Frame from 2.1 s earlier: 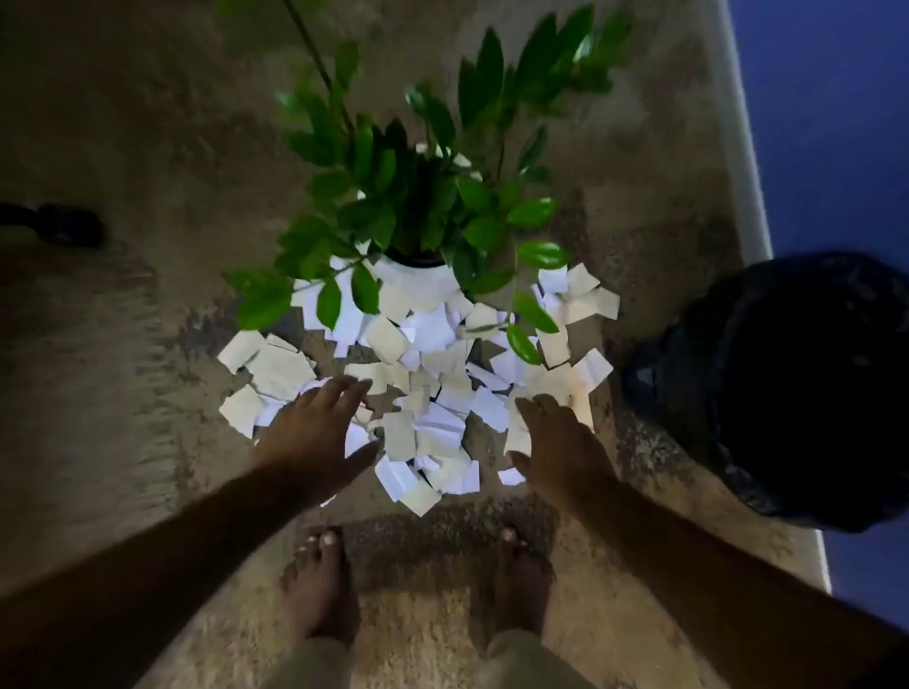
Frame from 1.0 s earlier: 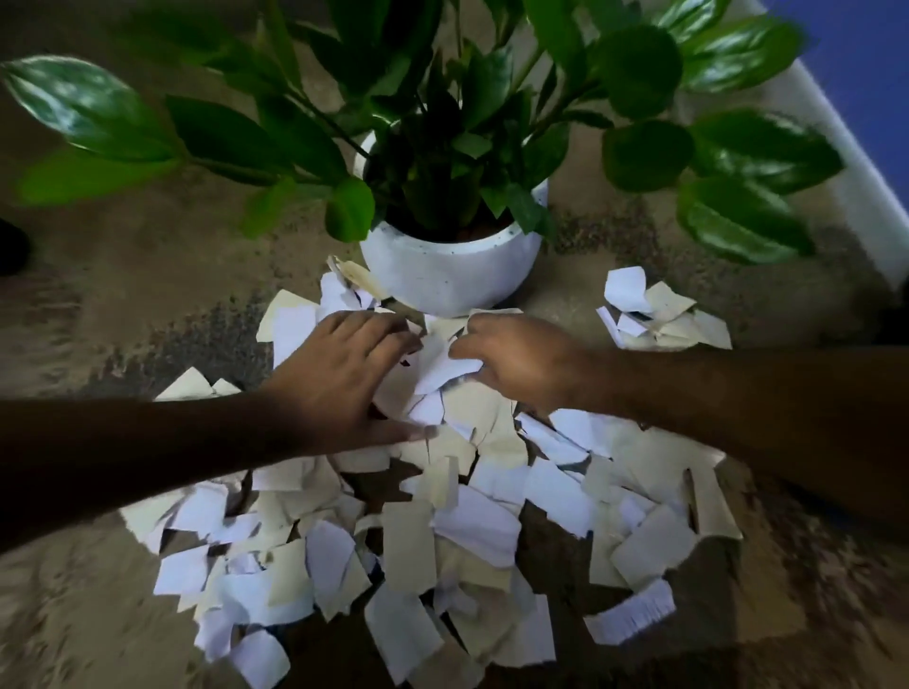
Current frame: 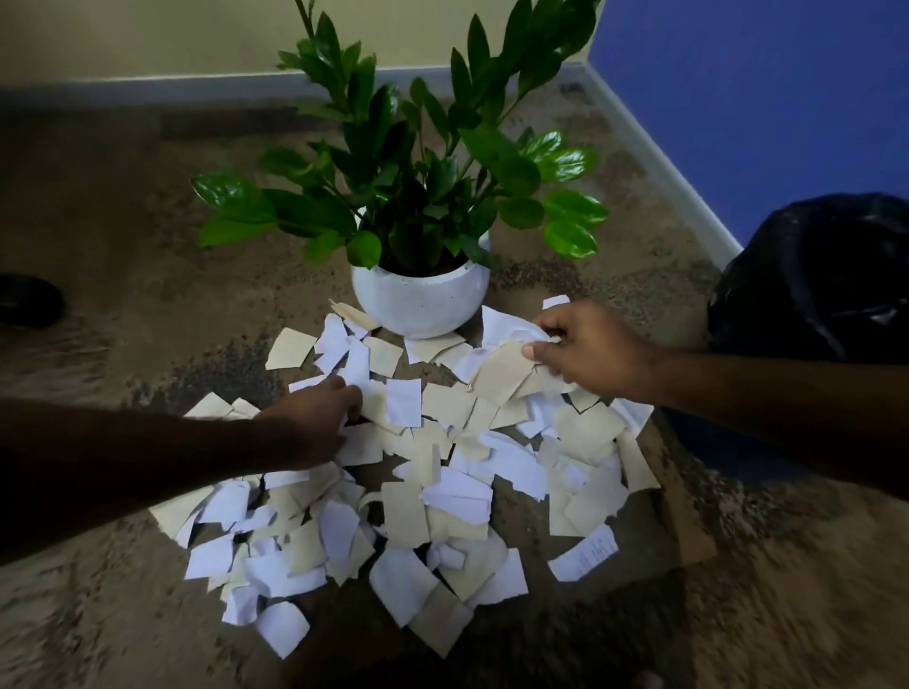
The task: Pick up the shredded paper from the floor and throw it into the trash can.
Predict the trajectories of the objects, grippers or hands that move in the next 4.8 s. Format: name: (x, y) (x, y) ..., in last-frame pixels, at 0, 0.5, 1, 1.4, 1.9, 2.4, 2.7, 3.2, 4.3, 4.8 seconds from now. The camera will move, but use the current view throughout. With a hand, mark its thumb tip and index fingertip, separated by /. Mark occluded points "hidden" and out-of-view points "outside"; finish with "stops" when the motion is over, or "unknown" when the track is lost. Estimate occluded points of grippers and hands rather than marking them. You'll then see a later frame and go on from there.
handful of paper scraps: (508, 355) (497, 433) (494, 427) (542, 378) (634, 310) outside (908, 305) hidden hidden hidden
handful of paper scraps: (355, 386) (378, 400) (394, 399) (407, 382) (495, 375) (538, 353) (654, 348) outside hidden hidden
left hand: (345, 433)/(354, 417) (371, 484)/(394, 386) (388, 415)/(395, 402) (392, 385)/(395, 393) (469, 380)/(452, 386) (519, 365)/(514, 370) (644, 361)/(653, 363) outside (539, 401)/(553, 383) (482, 530)/(513, 421)
right hand: (525, 346)/(529, 353) (509, 422)/(514, 415) (507, 408)/(518, 411) (562, 368)/(551, 350) (659, 304)/(667, 294) outside outside outside (612, 433)/(606, 398) (566, 499)/(570, 418)

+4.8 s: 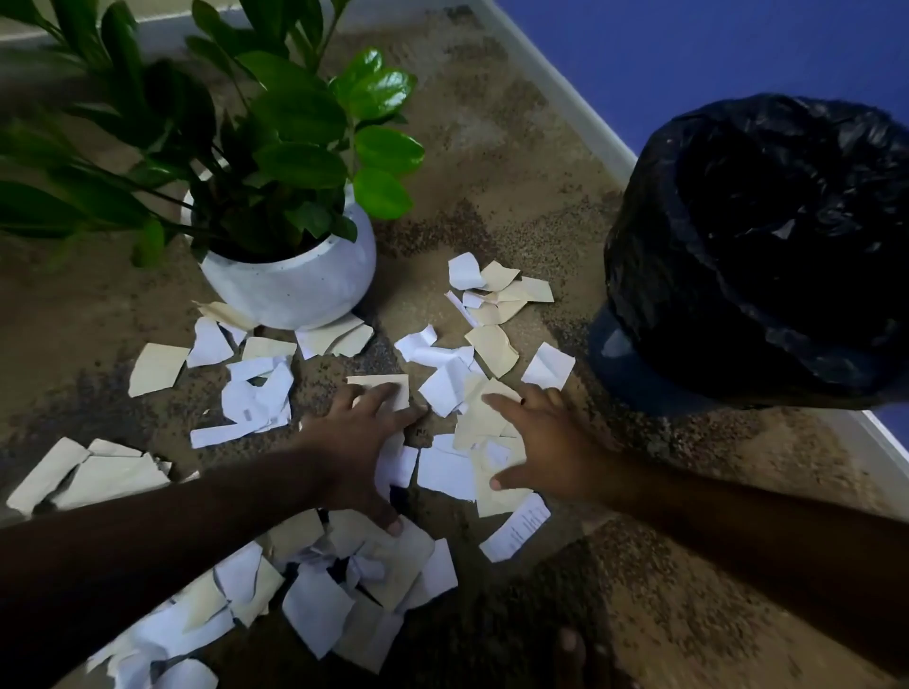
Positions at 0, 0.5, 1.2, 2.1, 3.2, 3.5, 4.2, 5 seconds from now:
handful of paper scraps: (494, 448) (495, 453) (501, 395) (665, 104) hidden hidden hidden hidden
handful of paper scraps: (381, 440) (377, 427) (376, 443) (439, 336) hidden hidden hidden hidden
handful of paper scraps: hidden hidden hidden hidden hidden hidden (354, 511) (331, 509)
handful of paper scraps: hidden hidden hidden hidden hidden hidden (273, 520) (254, 504)
left hand: (398, 533)/(424, 404) (369, 465)/(405, 399) (377, 451)/(391, 399) (413, 334)/(412, 313) (848, 109)/(815, 121) (600, 232)/(603, 213) (241, 591)/(288, 449) (241, 491)/(255, 461)
right hand: (489, 477)/(486, 388) (507, 465)/(495, 436) (502, 397)/(503, 386) (641, 165)/(657, 143) (899, 99)/(874, 134) (731, 128)/(722, 143) (402, 487)/(356, 428) (376, 565)/(296, 531)

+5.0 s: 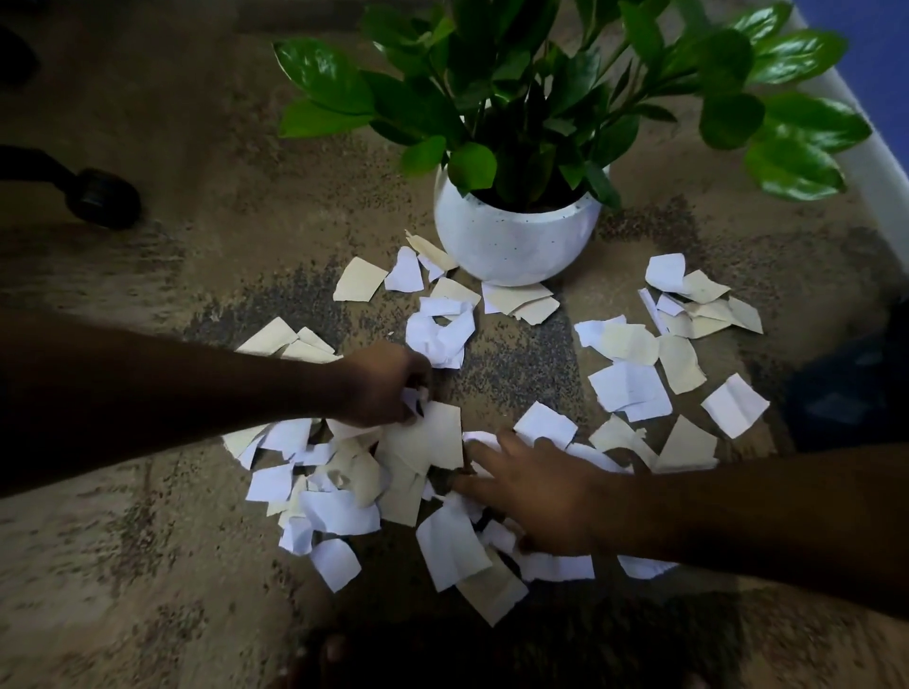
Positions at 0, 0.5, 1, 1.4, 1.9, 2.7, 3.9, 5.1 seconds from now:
handful of paper scraps: (486, 462) (525, 431) (599, 434) (591, 455) (586, 445) (670, 329) outside hidden
handful of paper scraps: (419, 430) (406, 430) (424, 386) (440, 395) (464, 392) (485, 375) outside hidden
left hand: (413, 415)/(427, 392) (389, 418)/(428, 401) (410, 387)/(432, 355) (426, 397)/(443, 364) (454, 394)/(466, 371) (486, 359)/(492, 343) outside (660, 353)/(667, 319)
right hand: (516, 529)/(452, 469) (550, 441)/(519, 424) (611, 448)/(609, 442) (615, 464)/(586, 449) (614, 454)/(602, 444) (678, 347)/(673, 328) outside (790, 358)/(786, 338)

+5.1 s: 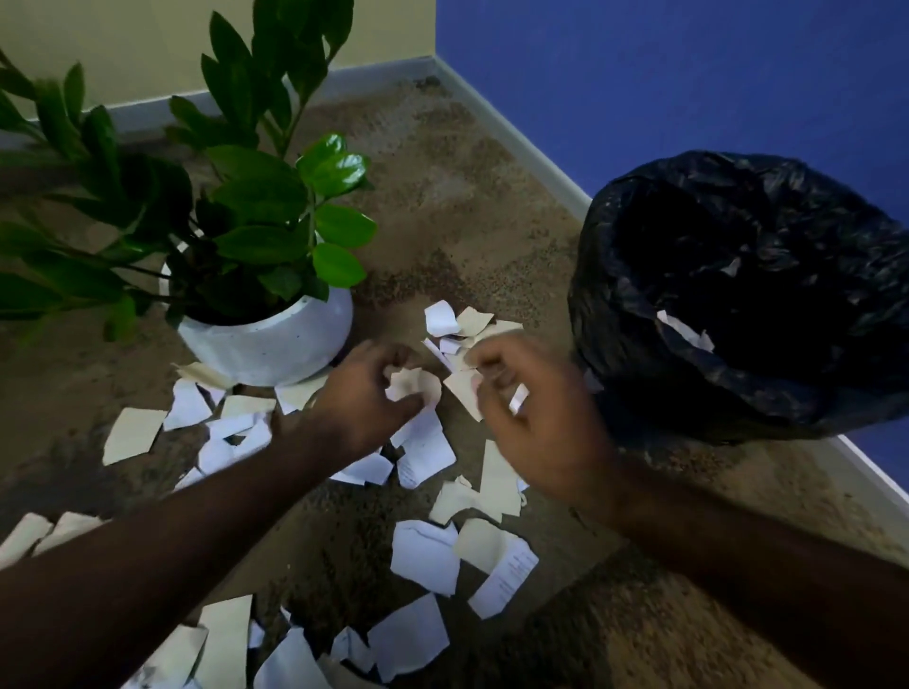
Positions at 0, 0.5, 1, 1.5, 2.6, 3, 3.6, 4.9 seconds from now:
handful of paper scraps: (466, 335) (460, 336) (462, 377) (472, 402) (694, 172) (681, 286) hidden hidden
handful of paper scraps: (418, 419) (418, 419) (413, 404) (418, 422) (548, 205) (677, 170) hidden hidden
left hand: (426, 399)/(419, 369) (420, 461)/(418, 391) (425, 457)/(415, 368) (410, 444)/(417, 413) (558, 216)/(541, 190) (680, 189)/(662, 155) (761, 143)/(739, 176) (225, 688)/(303, 556)
right hand: (482, 379)/(470, 366) (433, 386)/(459, 305) (472, 400)/(461, 385) (489, 403)/(478, 406) (723, 144)/(727, 122) (740, 228)/(756, 176) (759, 205)/(745, 177) (363, 614)/(291, 590)

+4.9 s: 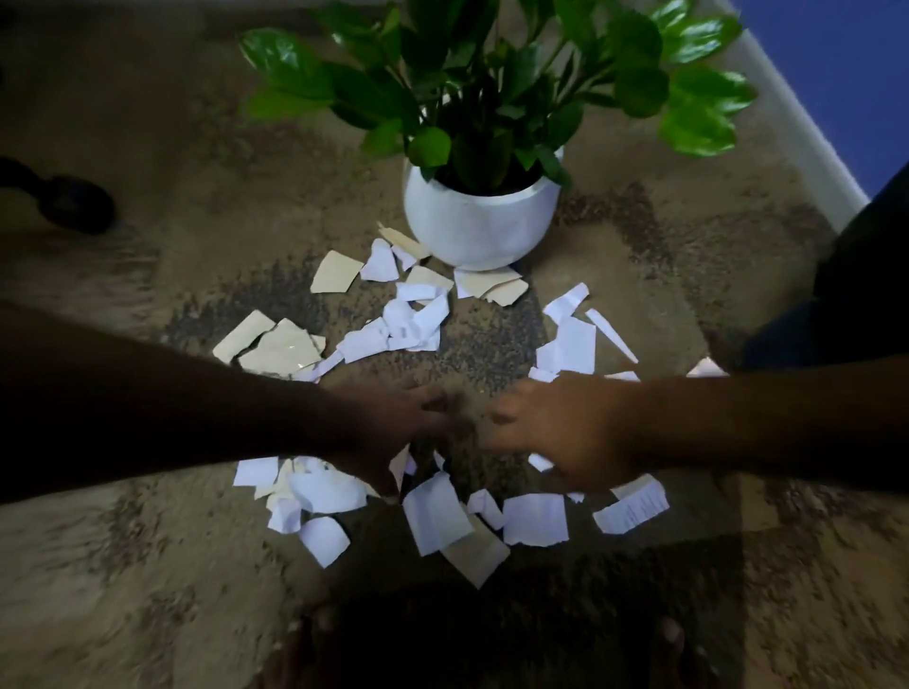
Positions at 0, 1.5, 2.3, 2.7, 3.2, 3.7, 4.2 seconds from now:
handful of paper scraps: hidden (561, 342) (525, 414) (558, 392) (591, 329) (851, 192) outside
handful of paper scraps: (401, 327) (418, 326) (421, 336) (426, 346) (469, 324) (676, 233) outside
left hand: (396, 491)/(466, 419) (410, 360)/(430, 323) (406, 355)/(429, 307) (415, 357)/(421, 343) (452, 334)/(456, 335) (666, 261)/(656, 244) outside
right hand: (527, 480)/(467, 438) (569, 335)/(564, 327) (531, 436)/(502, 389) (582, 390)/(539, 368) (612, 334)/(581, 319) (849, 217)/(821, 162) outside

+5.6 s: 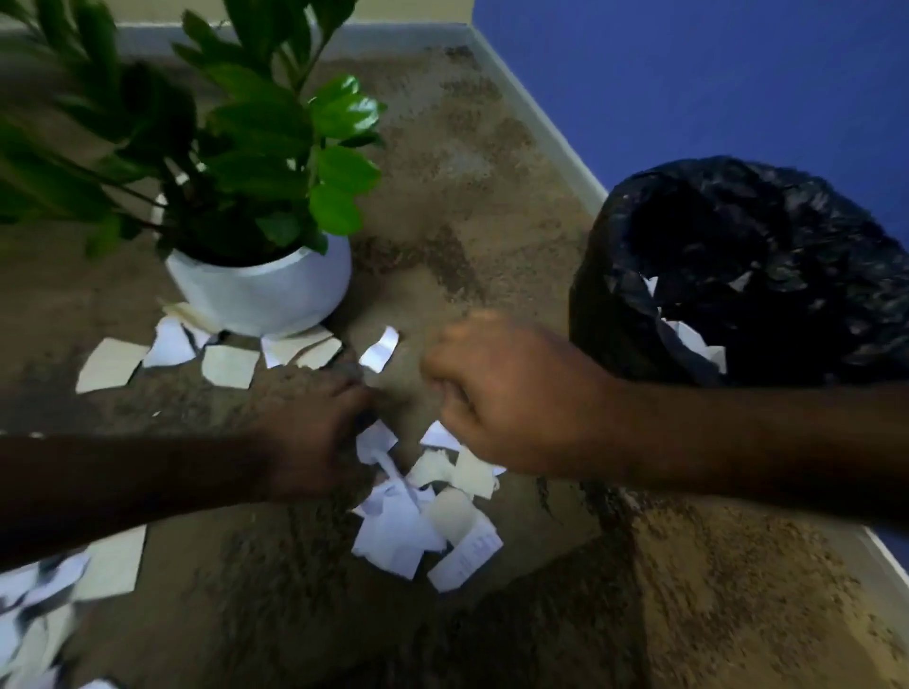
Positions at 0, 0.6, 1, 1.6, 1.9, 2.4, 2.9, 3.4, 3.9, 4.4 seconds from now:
handful of paper scraps: (393, 523) (409, 487) (375, 458) (367, 413) (366, 427) (356, 437) (361, 516) (367, 461) (368, 357) (454, 259)
handful of paper scraps: (462, 514) (462, 514) (462, 514) (430, 509) (414, 516) (436, 516) (462, 472) (434, 376) (587, 134) (680, 310)
left hand: (388, 473)/(387, 403) (401, 505)/(414, 434) (349, 466)/(385, 408) (341, 419)/(365, 382) (339, 427)/(359, 418) (344, 436)/(350, 437) (361, 492)/(377, 483) (349, 454)/(367, 440) (357, 364)/(354, 358) (450, 270)/(430, 280)
right hand: (441, 388)/(439, 391) (469, 549)/(460, 458) (460, 457)/(502, 386) (454, 561)/(390, 467) (432, 532)/(379, 488) (442, 512)/(437, 515) (477, 469)/(464, 464) (458, 375)/(440, 380) (566, 140)/(583, 136) (709, 290)/(664, 270)

